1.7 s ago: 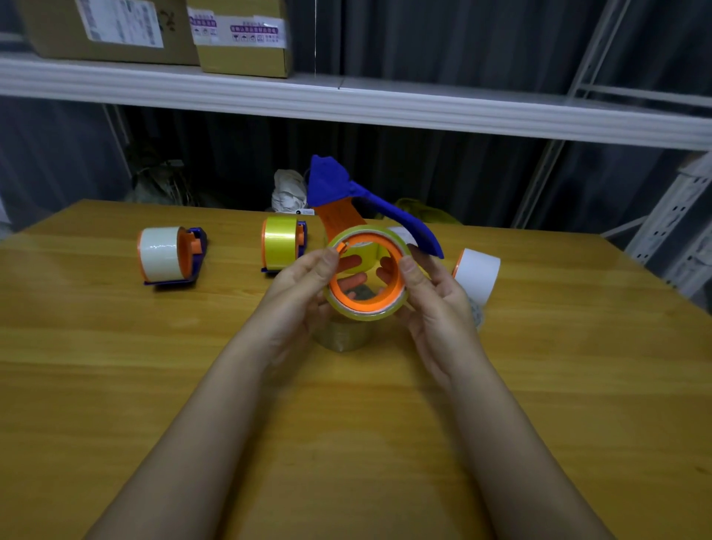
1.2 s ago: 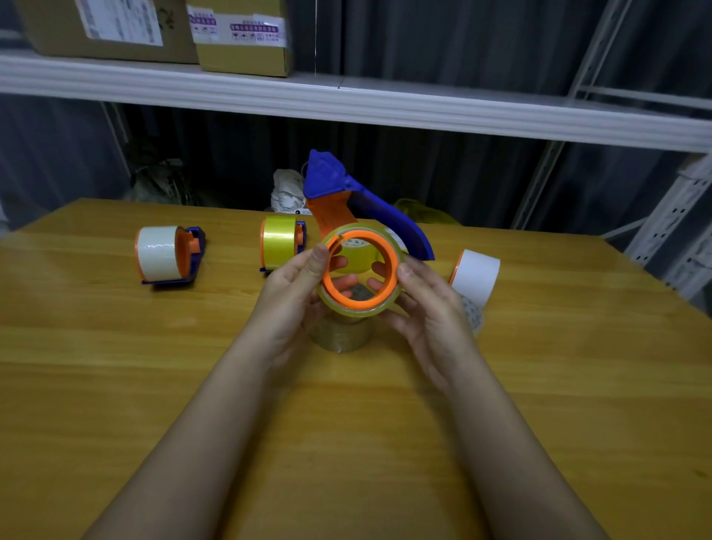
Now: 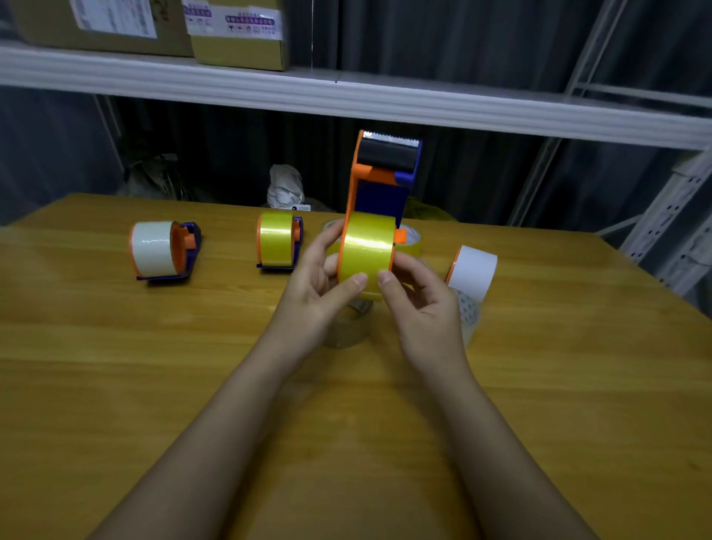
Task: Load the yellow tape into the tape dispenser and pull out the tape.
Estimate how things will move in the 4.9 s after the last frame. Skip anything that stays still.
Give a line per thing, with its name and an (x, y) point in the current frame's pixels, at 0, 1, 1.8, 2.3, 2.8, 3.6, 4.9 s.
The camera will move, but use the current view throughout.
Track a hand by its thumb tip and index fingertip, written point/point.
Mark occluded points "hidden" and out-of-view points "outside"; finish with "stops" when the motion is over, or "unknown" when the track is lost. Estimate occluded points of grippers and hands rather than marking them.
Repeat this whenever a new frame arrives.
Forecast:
yellow tape roll: (366, 254) (372, 261) (380, 266) (378, 265) (376, 265) stops
blue and orange tape dispenser: (380, 198) (376, 205) (380, 213) (377, 212) stops
left hand: (369, 277)/(348, 223) (362, 279)/(352, 222) (365, 286)/(355, 228) (365, 278)/(355, 225) (360, 266)/(353, 220) (361, 290)/(350, 223) (362, 271)/(347, 219)
right hand: (378, 273)/(378, 249) (381, 287)/(378, 245) (390, 280)/(377, 254) (384, 289)/(375, 246) (376, 290)/(375, 245) (391, 291)/(379, 248) (383, 286)/(373, 250)

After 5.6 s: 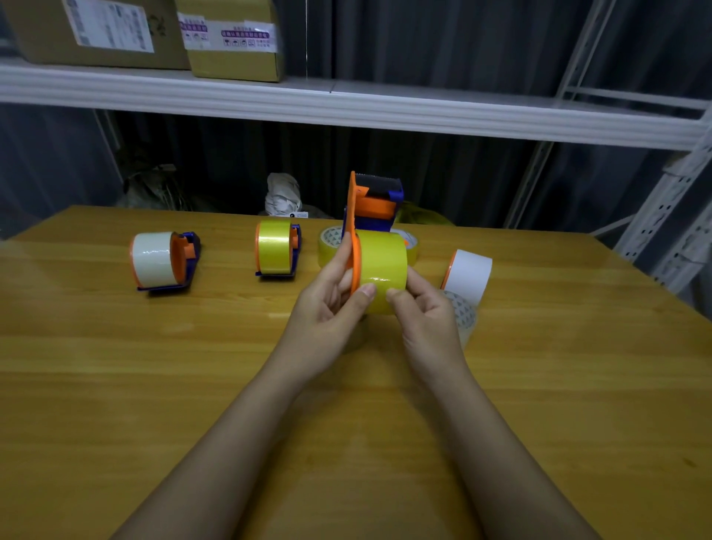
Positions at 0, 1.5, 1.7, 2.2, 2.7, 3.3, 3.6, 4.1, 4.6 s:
yellow tape roll: (380, 269) (366, 290) (369, 290) (368, 287) (370, 290) stops
blue and orange tape dispenser: (372, 219) (367, 321) (366, 324) (349, 332) (343, 340) (352, 341) stops
left hand: (369, 292)/(349, 235) (356, 289)/(362, 277) (351, 286)/(368, 268) (343, 288)/(369, 259) (368, 290)/(376, 272) (359, 287)/(379, 260) (357, 290)/(379, 259) (360, 285)/(372, 271) (360, 289)/(375, 270)
right hand: (385, 291)/(369, 261) (338, 341)/(376, 244) (351, 328)/(376, 242) (403, 265)/(385, 241) (366, 294)/(383, 237) (377, 278)/(384, 241) (382, 276)/(383, 245) (360, 309)/(381, 242) (360, 302)/(379, 241)

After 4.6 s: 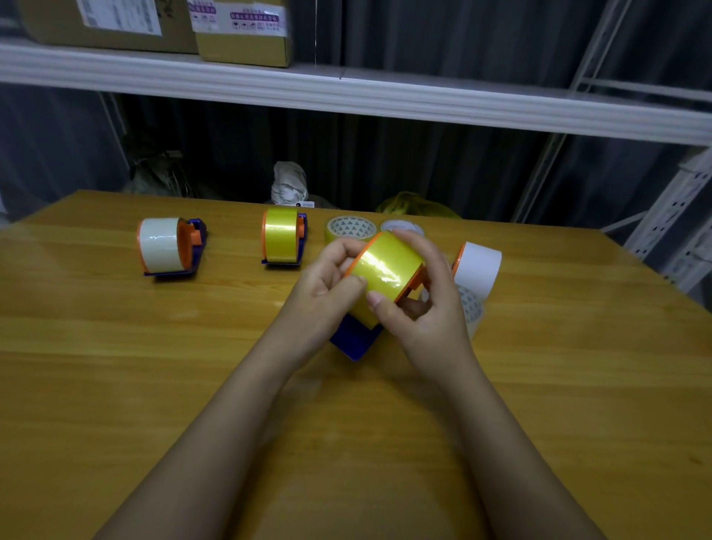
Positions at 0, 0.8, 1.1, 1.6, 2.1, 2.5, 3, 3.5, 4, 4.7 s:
yellow tape roll: (383, 275) (388, 286) (388, 291) (377, 307) (360, 312) (363, 340) (351, 357) (353, 367) (357, 367) (377, 355)
blue and orange tape dispenser: (360, 333) (354, 337) (350, 339) (377, 340) (368, 352) (360, 375) (338, 399) (332, 418) (323, 421) (348, 426)
left hand: (369, 278)/(384, 258) (380, 281)/(393, 262) (392, 278)/(395, 271) (387, 275)/(387, 287) (371, 252)/(354, 285) (395, 286)/(367, 308) (341, 348)/(359, 339) (329, 362)/(355, 345) (331, 367)/(355, 346) (370, 328)/(383, 322)
right hand: (369, 291)/(389, 230) (395, 283)/(389, 226) (397, 282)/(386, 236) (404, 303)/(390, 286) (388, 308)/(384, 302) (382, 318)/(347, 313) (389, 344)/(372, 334) (379, 357)/(365, 318) (380, 349)/(364, 288) (404, 311)/(402, 310)

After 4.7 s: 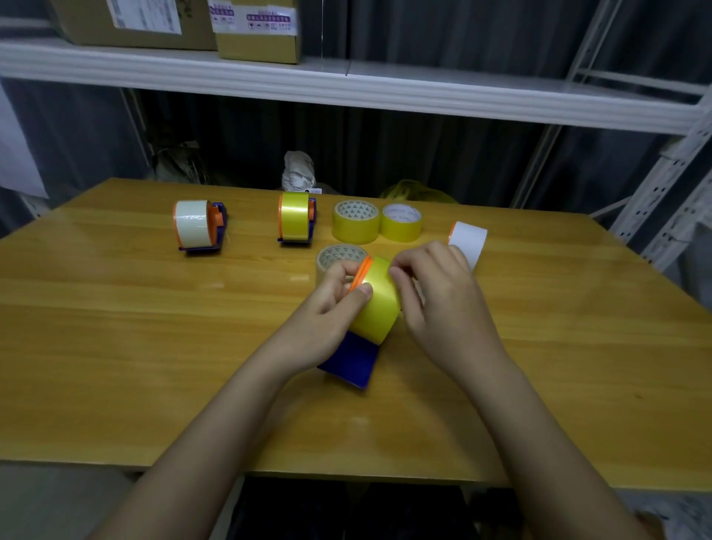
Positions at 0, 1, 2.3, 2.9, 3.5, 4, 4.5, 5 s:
yellow tape roll: (376, 301) (369, 297) (355, 302) (360, 324) (356, 344) stops
blue and orange tape dispenser: (354, 352) (360, 341) (367, 346) (380, 352) (400, 358) (393, 367) stops
left hand: (371, 280)/(381, 275) (369, 247)/(383, 253) (347, 308)/(359, 275) (355, 320)/(358, 305) (368, 342)/(365, 338) (358, 337)/(368, 333) (366, 337)/(367, 340) (359, 334)/(353, 336)
right hand: (397, 266)/(396, 268) (369, 315)/(361, 248) (365, 296)/(349, 280) (359, 317)/(347, 308) (367, 344)/(359, 308) (367, 336)/(353, 321) (357, 332)/(360, 329) (367, 325)/(359, 322)

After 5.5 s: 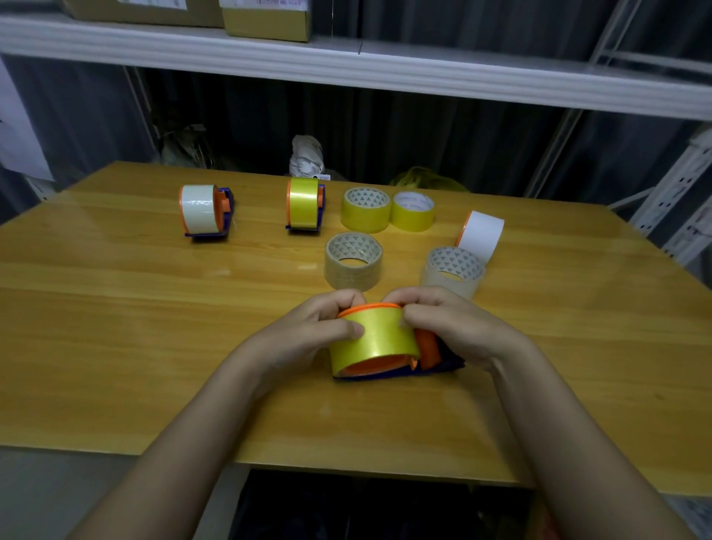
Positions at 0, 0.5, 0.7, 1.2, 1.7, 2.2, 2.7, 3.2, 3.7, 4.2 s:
blue and orange tape dispenser: (408, 363) (410, 365) (411, 367) (411, 368) (410, 368) (412, 369) (412, 370) (391, 374) (387, 373) (389, 366)
left hand: (367, 332)/(367, 326) (384, 314)/(369, 326) (378, 315)/(370, 326) (360, 326)/(368, 322) (364, 318)/(364, 318) (369, 337)/(374, 324) (376, 309)/(378, 320) (359, 268)/(374, 304) (357, 269)/(366, 312) (369, 258)/(365, 306)
right hand: (395, 317)/(377, 318) (390, 315)/(373, 317) (379, 326)/(367, 314) (386, 319)/(374, 323) (381, 316)/(380, 322) (368, 328)/(362, 320) (396, 315)/(373, 317) (383, 310)/(363, 313) (392, 320)/(368, 321) (379, 311)/(392, 287)

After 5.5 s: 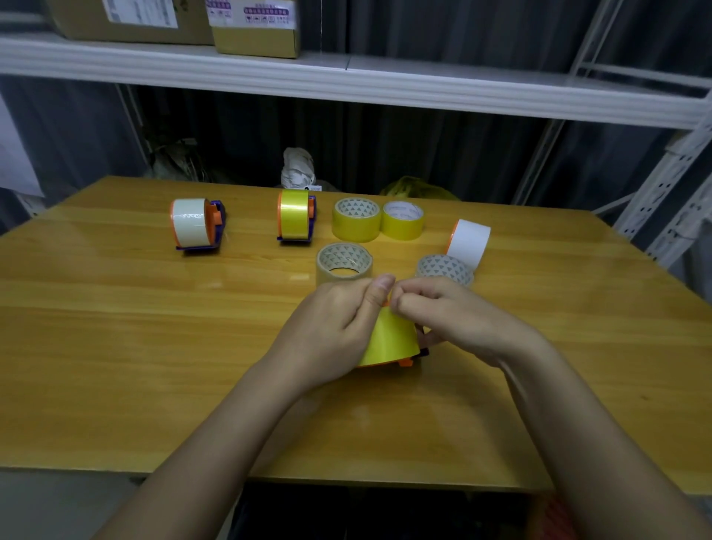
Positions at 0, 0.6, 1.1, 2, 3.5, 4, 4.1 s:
yellow tape roll: (384, 335) (382, 335) (368, 317) (375, 336) (384, 341) stops
blue and orange tape dispenser: (399, 360) (397, 360) (387, 333) (371, 296) (373, 299) (367, 299) (367, 297)
left hand: (392, 276)/(401, 321) (387, 275)/(384, 318) (351, 270)/(365, 288) (361, 294)/(364, 317) (376, 300)/(371, 310) (374, 303)/(372, 311) (375, 303)/(372, 316)
right hand: (382, 303)/(387, 320) (387, 307)/(392, 323) (393, 295)/(387, 291) (384, 310)/(382, 314) (390, 312)/(387, 317) (386, 316)/(385, 323) (386, 316)/(386, 325)

